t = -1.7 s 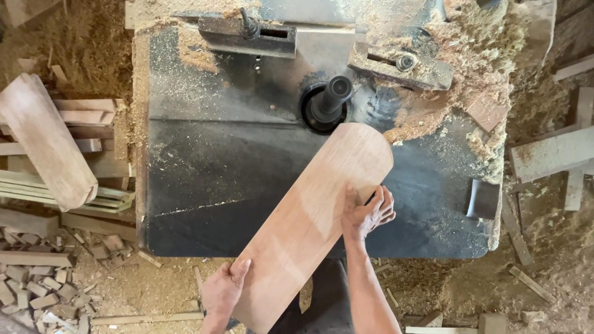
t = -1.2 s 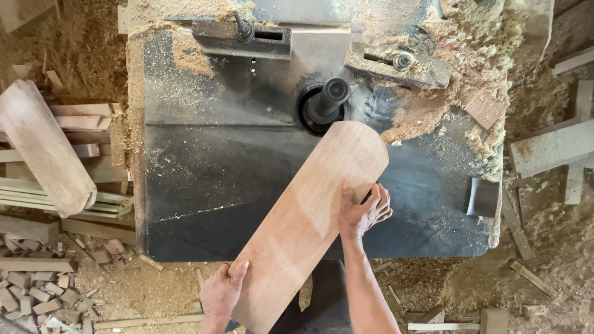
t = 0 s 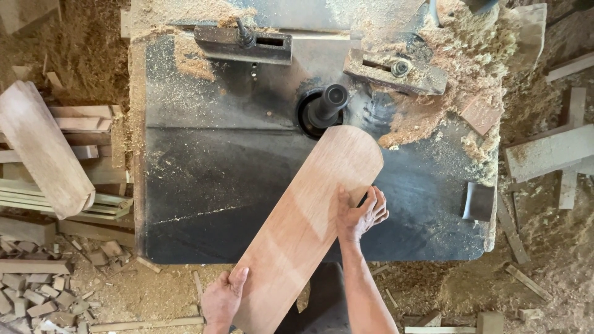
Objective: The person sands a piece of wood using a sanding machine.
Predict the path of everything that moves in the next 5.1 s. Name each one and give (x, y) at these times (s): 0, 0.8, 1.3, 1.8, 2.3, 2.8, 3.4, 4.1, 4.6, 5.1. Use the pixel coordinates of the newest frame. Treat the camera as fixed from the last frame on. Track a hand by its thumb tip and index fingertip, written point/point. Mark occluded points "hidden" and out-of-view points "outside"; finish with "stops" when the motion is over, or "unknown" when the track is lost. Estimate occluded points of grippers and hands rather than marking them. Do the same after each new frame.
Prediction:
wooden board with a rounded end: (303, 230) (306, 234) (307, 238) (308, 240) (308, 241) (309, 241) (310, 242) (311, 243) (304, 245) (276, 253)
left hand: (246, 274)/(232, 287) (248, 279)/(237, 296) (252, 283)/(239, 290) (254, 283)/(241, 293) (259, 288)/(242, 291) (260, 289)/(243, 295) (263, 294)/(244, 297) (266, 295)/(268, 315) (277, 309)/(261, 309) (221, 320)/(219, 318)
right hand: (342, 189)/(369, 189) (337, 190)/(366, 188) (335, 190)/(364, 187) (335, 191)/(362, 187) (334, 191)/(361, 186) (333, 191)/(360, 186) (333, 191)/(359, 185) (330, 190)/(357, 182) (323, 195)/(350, 184) (388, 239)/(405, 228)

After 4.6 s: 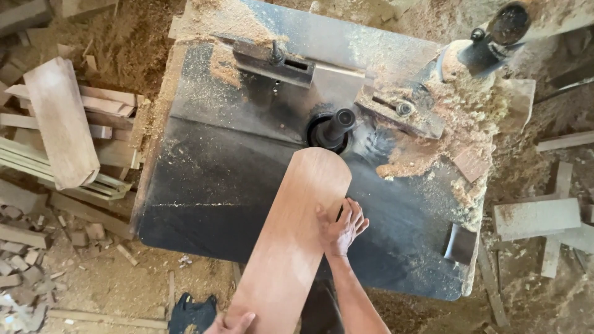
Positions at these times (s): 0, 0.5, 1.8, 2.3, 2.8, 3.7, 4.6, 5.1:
wooden board with a rounded end: (290, 253) (262, 256) (276, 246) (268, 248) (266, 249) (267, 250) (272, 259) (281, 254)
left hand: (251, 315)/(234, 314) (196, 309)/(193, 308) (203, 288)/(204, 277) (205, 282)/(203, 276) (202, 284)/(202, 278) (199, 291)/(202, 277) (219, 333)/(202, 295) (203, 278)/(196, 283)
right hand: (318, 207)/(344, 202) (371, 263)/(388, 254) (361, 259)/(373, 258) (358, 260)/(370, 262) (358, 263)/(372, 261) (358, 262)/(371, 261) (366, 259)/(375, 255) (340, 234)/(368, 238)

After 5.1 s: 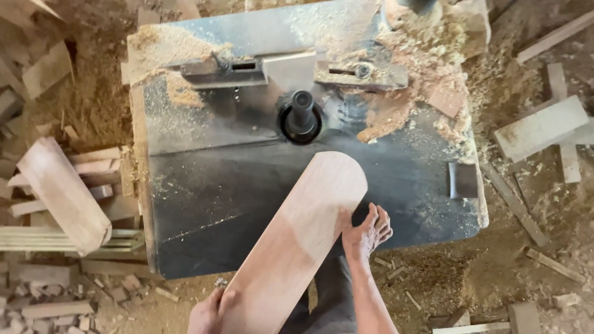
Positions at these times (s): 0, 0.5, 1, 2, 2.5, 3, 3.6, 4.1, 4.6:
wooden board with a rounded end: (295, 247) (295, 247) (294, 232) (290, 229) (290, 228) (290, 231) (290, 233) stops
left hand: (231, 292)/(228, 299) (232, 295)/(220, 299) (233, 287)/(222, 296) (230, 284)/(220, 296) (233, 286)/(221, 298) (234, 288)/(224, 298) (233, 288)/(225, 300) (235, 287)/(230, 305) (239, 293)/(230, 314)
right hand: (343, 210)/(371, 205) (333, 205)/(356, 202) (330, 189)/(354, 186) (323, 185)/(349, 184) stops

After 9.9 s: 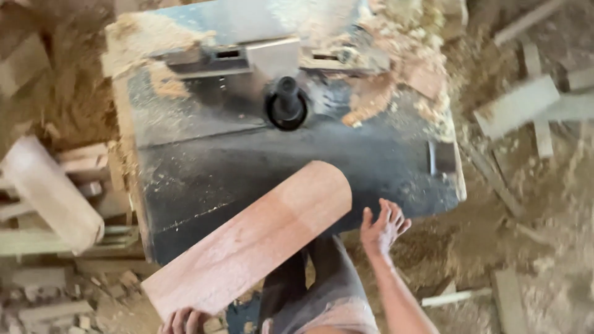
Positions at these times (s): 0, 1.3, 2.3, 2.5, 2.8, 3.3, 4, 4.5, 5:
wooden board with a rounded end: (252, 239) (243, 227) (253, 220) (263, 219) (251, 219) (251, 219) (249, 222) (250, 222) (242, 225)
left hand: (201, 308)/(198, 311) (229, 269)/(197, 242) (229, 273)/(198, 243) (226, 275)/(199, 242) (230, 270)/(206, 241) (224, 274)/(203, 241) (220, 260)/(202, 243) (221, 264)/(202, 242) (210, 252)/(201, 242)
right hand: (368, 207)/(382, 200) (346, 186)/(350, 185) (352, 210)/(360, 202) (354, 193)/(359, 186) (368, 204)/(368, 205) (378, 202)/(377, 203) (352, 228)/(357, 221) (354, 204)/(360, 198) (359, 205)/(360, 197)

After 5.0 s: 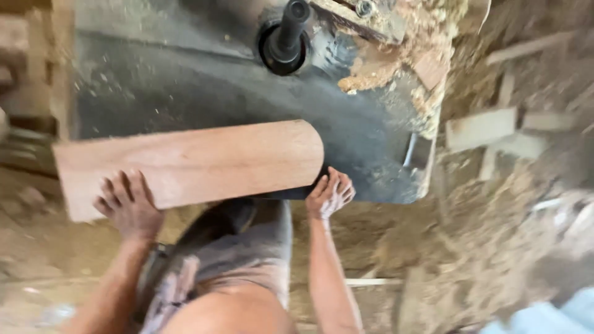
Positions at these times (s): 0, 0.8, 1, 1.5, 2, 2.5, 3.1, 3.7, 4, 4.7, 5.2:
wooden board with a rounded end: (191, 166) (191, 166) (192, 164) (195, 165) (195, 163) (200, 170) (238, 179) (261, 186) (259, 178) (248, 164) (245, 165)
left hand: (144, 186)/(135, 172) (153, 197)/(135, 174) (163, 210)/(133, 172) (158, 209)/(133, 174) (161, 210)/(131, 172) (144, 213)/(147, 189) (168, 227)/(149, 219) (196, 217)/(189, 227) (180, 216)/(167, 220) (167, 196)/(151, 215) (164, 199)/(149, 220)
right hand: (327, 176)/(330, 169) (328, 177)/(330, 170) (328, 177)/(331, 170) (330, 177)/(333, 171) (330, 177)/(333, 171) (326, 177)/(332, 171) (309, 165)/(323, 163) (315, 155)/(335, 156) (304, 146)/(328, 151) (284, 130)/(316, 138) (283, 129)/(314, 137)

